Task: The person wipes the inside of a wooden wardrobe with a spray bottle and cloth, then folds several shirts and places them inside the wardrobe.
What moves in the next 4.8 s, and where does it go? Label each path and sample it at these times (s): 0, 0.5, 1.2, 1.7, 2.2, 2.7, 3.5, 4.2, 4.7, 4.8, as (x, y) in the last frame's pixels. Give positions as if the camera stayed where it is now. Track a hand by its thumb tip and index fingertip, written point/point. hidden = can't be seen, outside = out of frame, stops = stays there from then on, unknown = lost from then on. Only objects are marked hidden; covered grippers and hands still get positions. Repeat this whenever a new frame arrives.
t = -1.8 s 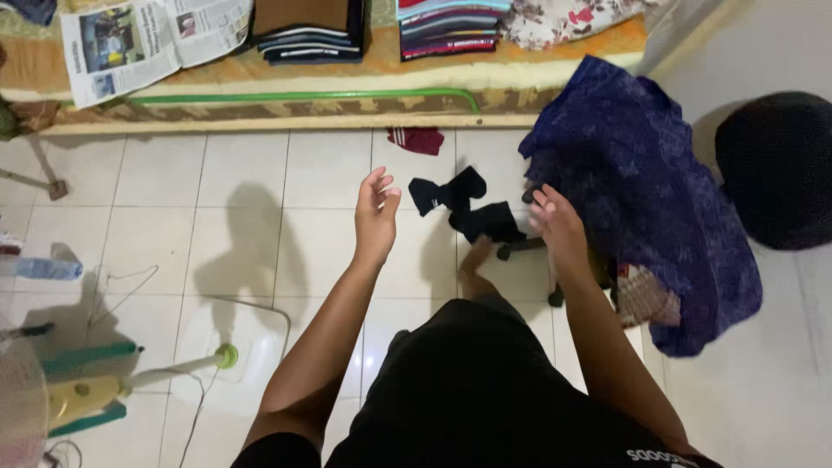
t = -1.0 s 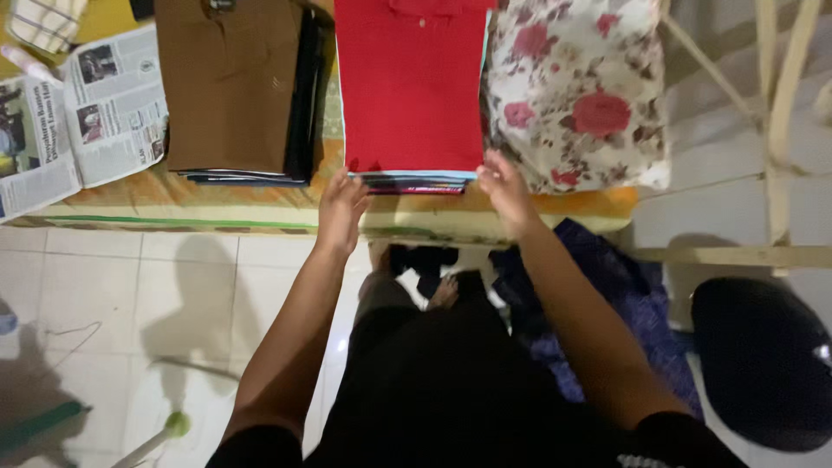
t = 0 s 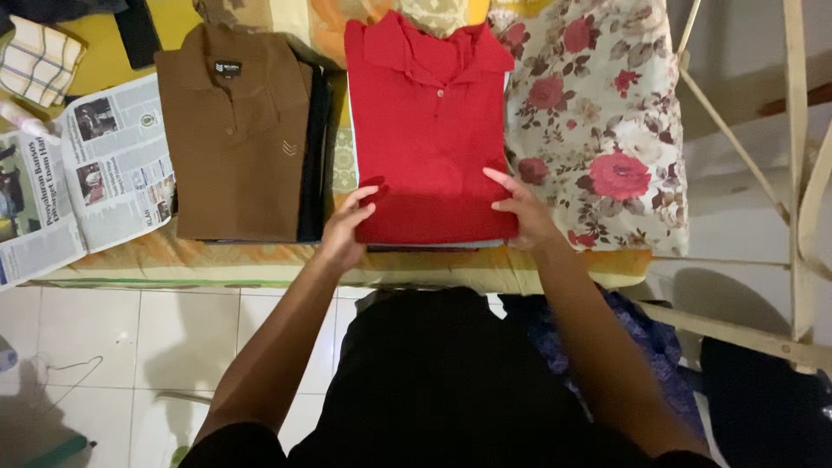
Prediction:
red polo shirt: (430, 137) (428, 131) (538, 263) outside outside outside outside outside outside outside
left hand: (373, 206)/(379, 186) (382, 101)/(383, 78) (471, 218)/(507, 173) outside outside outside outside outside outside outside
right hand: (492, 208)/(480, 169) (480, 124)/(487, 90) (584, 327)/(644, 301) outside outside outside outside outside outside outside

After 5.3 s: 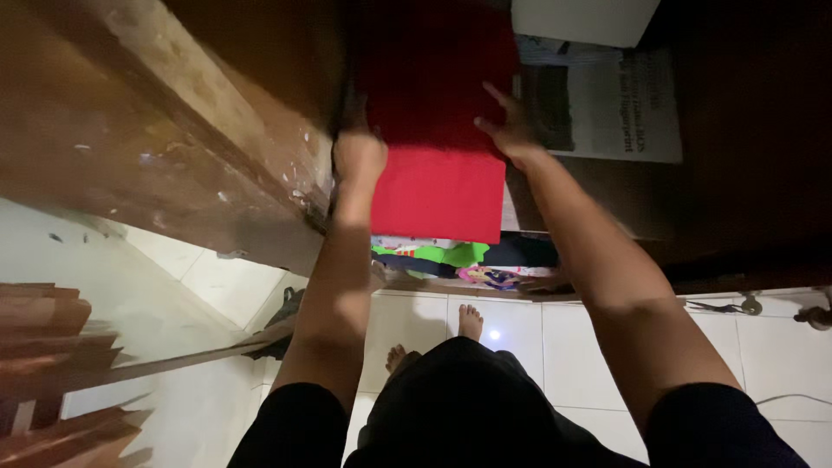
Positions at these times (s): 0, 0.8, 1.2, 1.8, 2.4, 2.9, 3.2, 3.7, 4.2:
red polo shirt: (438, 124) (434, 110) (434, 102) (429, 113) (419, 118) (420, 121) (418, 119) (415, 121) (416, 144)
left hand: (376, 128)/(357, 92) (371, 97)/(355, 61) (372, 132)/(363, 141) (362, 139)/(348, 135) (437, 224)/(452, 198) (392, 217)/(409, 196) (394, 219)/(404, 199) (401, 250)/(414, 212) (394, 297)/(380, 263)
right hand: (475, 123)/(482, 85) (472, 87)/(487, 42) (480, 121)/(487, 78) (474, 145)/(482, 107) (472, 133)/(485, 97) (475, 193)/(492, 155) (479, 198)/(485, 164) (423, 178)/(429, 139) (470, 292)/(483, 258)

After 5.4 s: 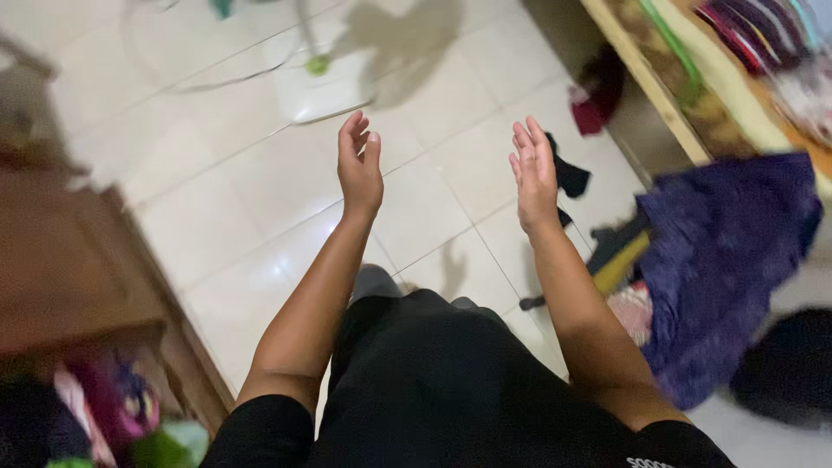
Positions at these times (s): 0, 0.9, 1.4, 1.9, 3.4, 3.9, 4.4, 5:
light blue printed T-shirt: hidden (753, 22) (753, 22) (740, 26) (713, 63) (778, 58) (774, 225) (501, 293)
left hand: (372, 134)/(358, 113) outside outside outside outside outside outside (682, 240)/(709, 293)
right hand: (528, 146)/(531, 120) (730, 113)/(734, 114) (807, 40)/(812, 36) (804, 35)/(808, 47) outside outside outside (531, 193)/(503, 242)

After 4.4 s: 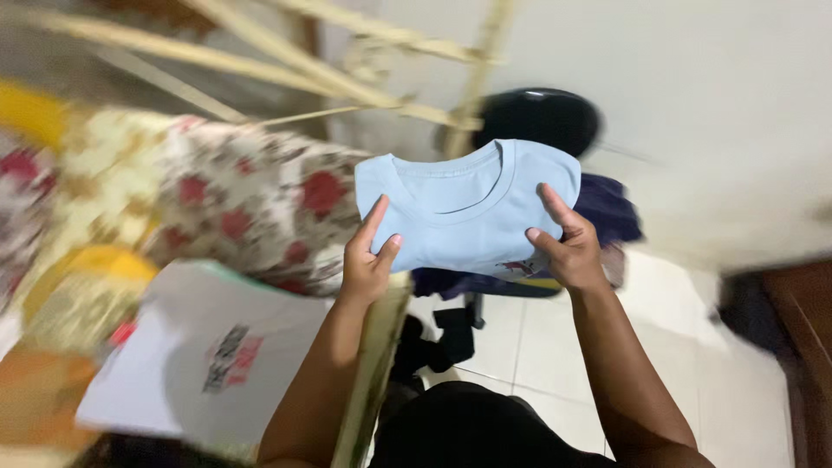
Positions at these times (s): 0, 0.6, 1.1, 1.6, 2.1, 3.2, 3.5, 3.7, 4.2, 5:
light blue printed T-shirt: (465, 214) outside outside outside outside outside outside outside outside outside
left hand: (398, 236)/(384, 198) (824, 338)/outside outside outside outside outside outside outside outside outside
right hand: (530, 232)/(542, 188) outside outside outside outside outside outside outside outside outside

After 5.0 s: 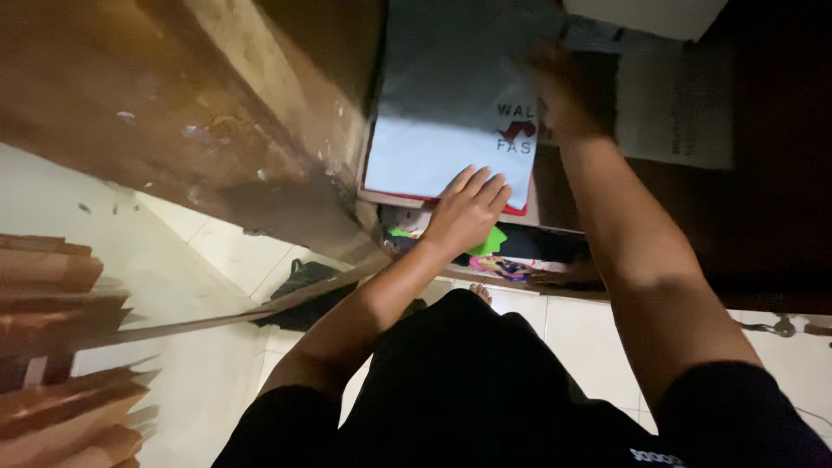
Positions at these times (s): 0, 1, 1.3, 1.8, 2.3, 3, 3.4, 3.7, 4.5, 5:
left hand: (495, 205)/(505, 186) (406, 195)/(418, 173) (394, 188)/(403, 164) (427, 226)/(457, 194) (450, 262)/(429, 206) outside outside outside outside outside
right hand: (519, 59)/(519, 64) (500, 179)/(519, 132) (506, 184)/(521, 145) (453, 82)/(455, 60) (490, 233)/(513, 196) outside outside outside outside outside

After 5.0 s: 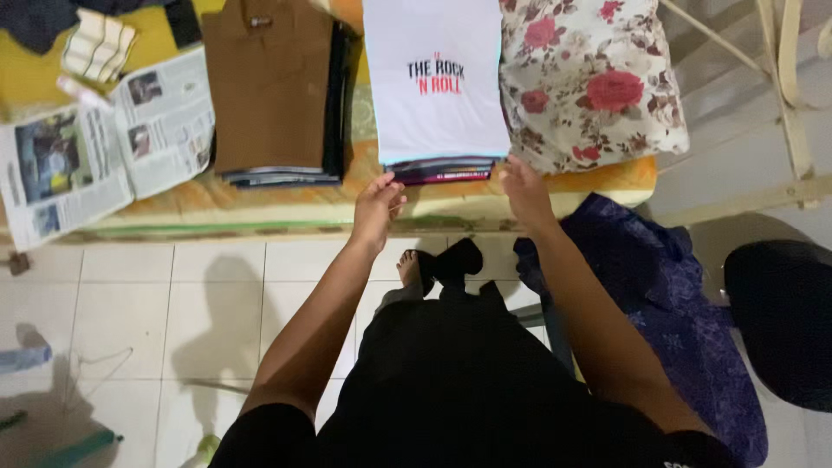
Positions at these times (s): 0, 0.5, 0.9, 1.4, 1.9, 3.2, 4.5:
white Rock 'n Roll T-shirt: (437, 73) (432, 82) (432, 86) (433, 85) (436, 106) (328, 105) outside
left hand: (394, 184)/(391, 170) (379, 147)/(379, 142) (386, 143)/(381, 138) (395, 138)/(395, 129) (393, 107)/(396, 84) (301, 181)/(234, 158) outside
right hand: (503, 171)/(509, 153) (499, 139)/(508, 129) (496, 132)/(493, 103) (489, 118)/(485, 101) (498, 109)/(490, 91) (393, 36)/outside outside

